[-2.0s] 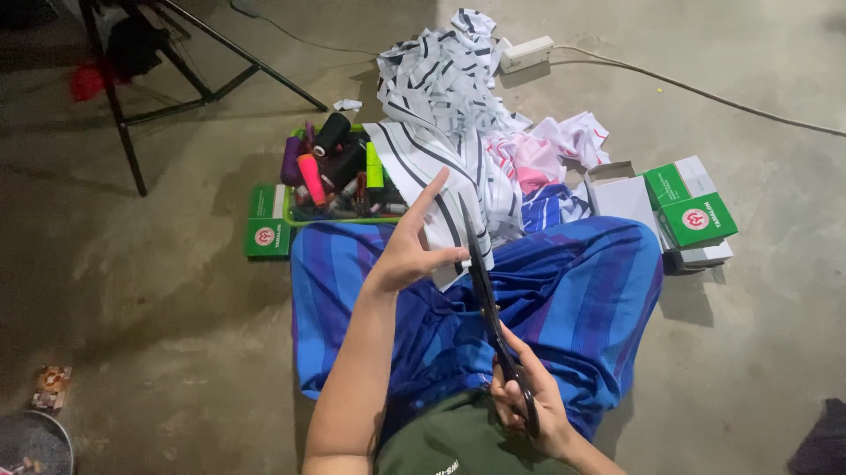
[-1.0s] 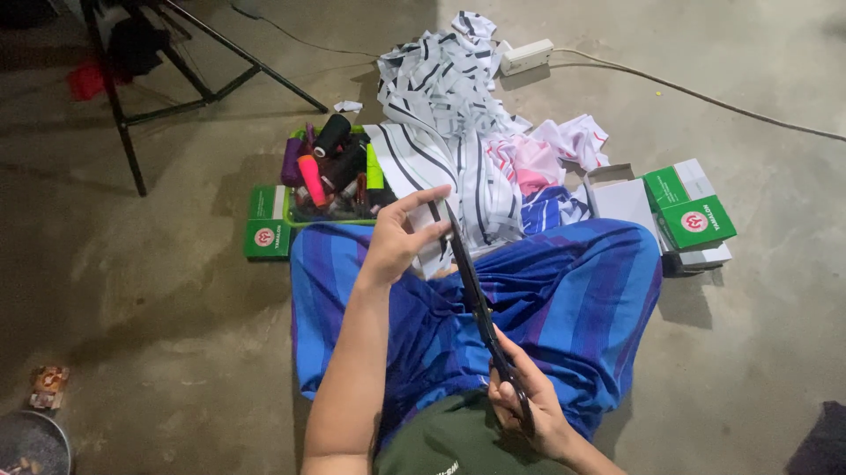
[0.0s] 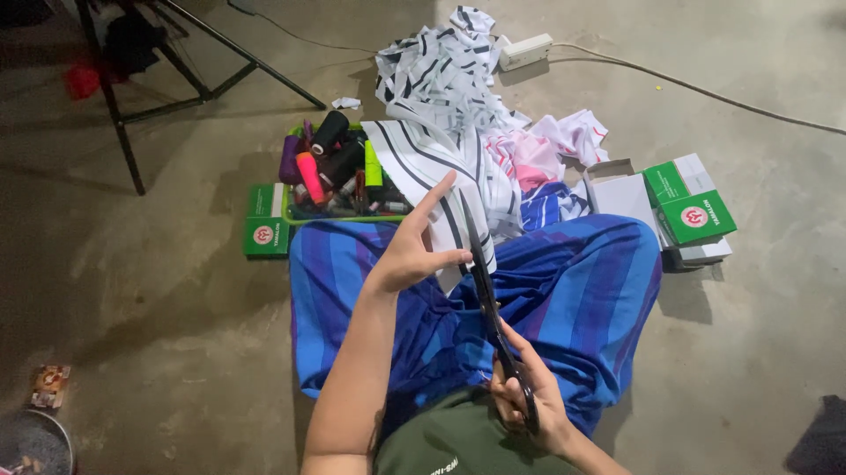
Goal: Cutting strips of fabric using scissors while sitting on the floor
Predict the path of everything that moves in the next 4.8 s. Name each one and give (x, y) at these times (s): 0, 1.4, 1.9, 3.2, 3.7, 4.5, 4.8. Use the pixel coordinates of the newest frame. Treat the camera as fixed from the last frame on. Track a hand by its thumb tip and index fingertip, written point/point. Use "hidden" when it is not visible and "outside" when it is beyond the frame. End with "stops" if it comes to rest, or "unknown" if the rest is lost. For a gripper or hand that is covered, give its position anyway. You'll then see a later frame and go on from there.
large black scissors: (492, 317) (482, 314) (480, 300) (494, 287) (557, 260) (497, 298) (491, 279)
white fabric with black stripes: (438, 197) (429, 188) (432, 187) (420, 192) (423, 192) (443, 203) (434, 196)
left hand: (472, 255)/(455, 175) (436, 210)/(445, 193) (452, 236)/(448, 181) (440, 235)/(445, 242) (438, 229)/(446, 233) (519, 339)/(510, 260) (486, 286)/(479, 252)
right hand: (511, 382)/(499, 322) (503, 382)/(492, 325) (506, 376)/(492, 318) (496, 313)/(496, 295) (514, 308)/(553, 269) (472, 306)/(475, 283) (470, 308)/(475, 290)

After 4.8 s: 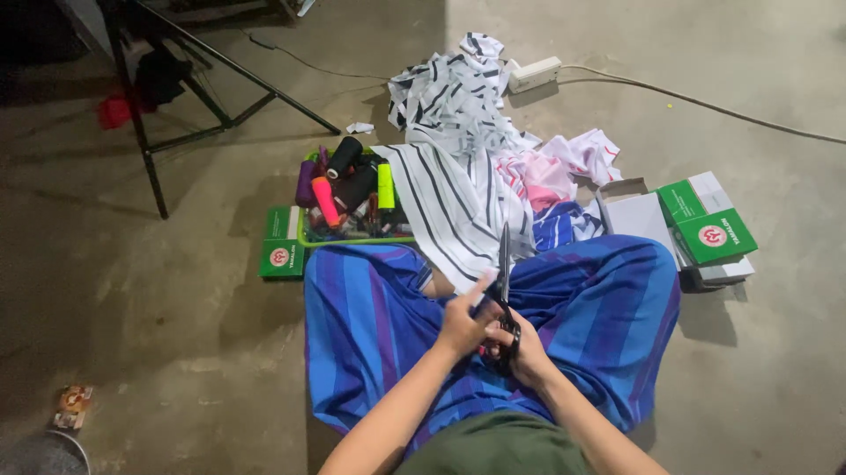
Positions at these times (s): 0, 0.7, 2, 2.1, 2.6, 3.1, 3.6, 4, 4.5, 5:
large black scissors: (505, 301) (512, 291) (597, 195) (661, 132) (585, 263) (534, 316) (516, 321) (513, 325) (511, 323) (506, 324)
white fabric with black stripes: (447, 219) (447, 219) (485, 242) (509, 208) (488, 243) (474, 222) (472, 216) (470, 213) (464, 221) (464, 228)
left hand: (500, 309)/(493, 274) (463, 276)/(468, 264) (478, 211)/(475, 187) (487, 154)/(488, 112) (473, 298)/(476, 276) (460, 234)/(464, 205) (461, 228)/(462, 201) (462, 233)/(460, 197) (481, 256)/(471, 192) (480, 262)/(462, 189)
right hand: (484, 330)/(489, 313) (486, 322)/(508, 294) (551, 235)/(574, 211) (594, 184)/(619, 170) (555, 305)/(581, 263) (565, 351)/(529, 321) (560, 358)/(520, 330) (568, 365)/(521, 333) (537, 397)/(516, 326) (527, 404)/(511, 334)

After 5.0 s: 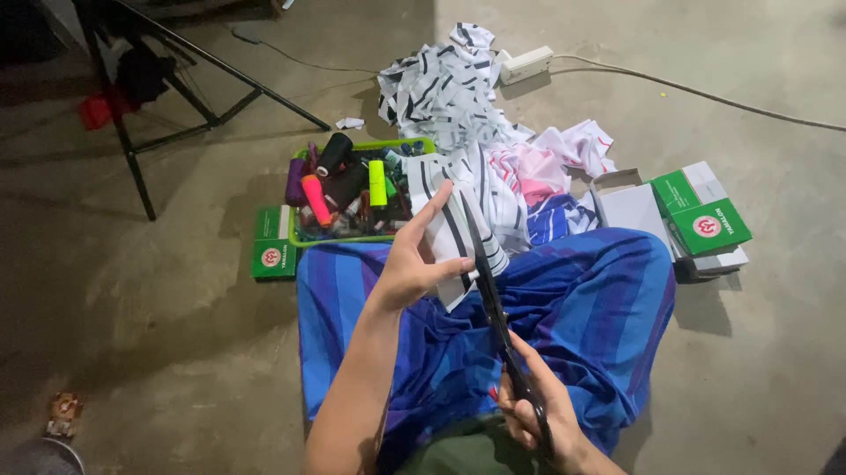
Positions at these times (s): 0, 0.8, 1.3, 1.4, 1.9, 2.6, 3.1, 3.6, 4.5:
left hand: (471, 262)/(451, 187) (475, 268)/(454, 189) (456, 231)/(457, 193) (457, 238)/(456, 188) (477, 268)/(461, 181) (482, 273)/(459, 183) (480, 277)/(459, 185) (458, 241)/(457, 197) (433, 223)/(442, 201)

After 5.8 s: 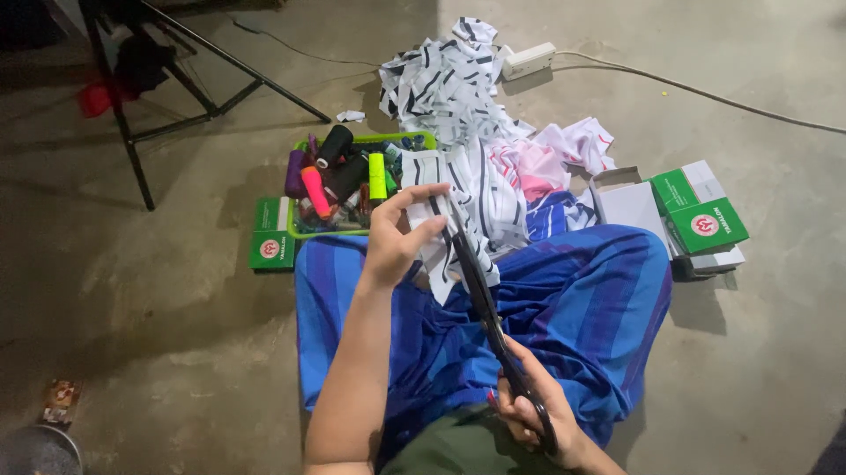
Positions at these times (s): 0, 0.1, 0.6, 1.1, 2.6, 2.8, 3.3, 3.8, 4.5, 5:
white fabric with black stripes: (447, 227) (446, 225) (456, 226) (456, 228) (457, 239) stops
left hand: (445, 218)/(447, 190) (451, 225)/(447, 183) (473, 256)/(458, 181) (477, 261)/(455, 179) (475, 266)/(459, 174) (475, 264)/(461, 172) (478, 269)/(462, 175) (475, 268)/(461, 177) (458, 223)/(457, 178) (470, 258)/(456, 167)

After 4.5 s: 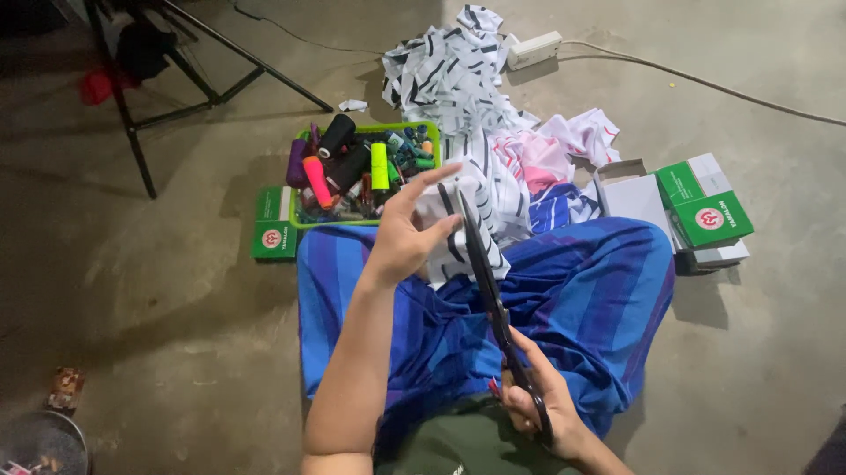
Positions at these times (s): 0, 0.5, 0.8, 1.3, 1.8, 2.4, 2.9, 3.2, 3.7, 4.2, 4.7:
left hand: (460, 215)/(460, 170) (473, 250)/(459, 158) (478, 252)/(464, 159) (480, 259)/(462, 161) (482, 259)/(462, 164) (459, 217)/(457, 176) (475, 260)/(457, 171) (476, 259)/(458, 168) (472, 249)/(466, 175) (461, 237)/(465, 168) (473, 245)/(457, 148)

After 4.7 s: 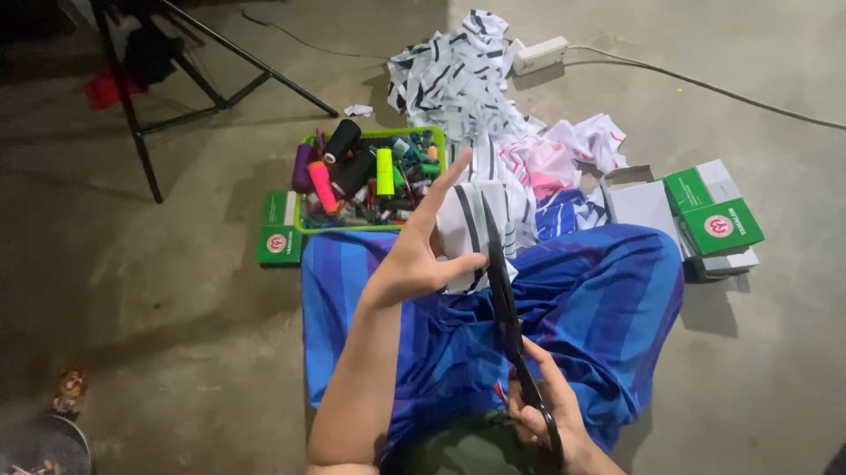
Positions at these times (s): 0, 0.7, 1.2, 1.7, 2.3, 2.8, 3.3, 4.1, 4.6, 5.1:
white fabric with black stripes: (473, 231) (475, 233) (474, 236) (463, 236) (455, 232) (455, 232) (461, 231) (464, 230) stops
left hand: (484, 255)/(468, 156) (488, 261)/(460, 156) (483, 256)/(469, 173) (461, 209)/(465, 191) (452, 216)/(453, 177) (462, 226)/(454, 167) (476, 242)/(459, 171) (480, 254)/(463, 179) (482, 257)/(466, 178) (475, 220)/(480, 184)
right hand: (523, 412)/(515, 337) (524, 406)/(518, 336) (509, 400)/(515, 337) (508, 402)/(510, 338) (523, 398)/(505, 335) (523, 402)/(501, 337) (504, 384)/(504, 327) (517, 398)/(503, 331) stops

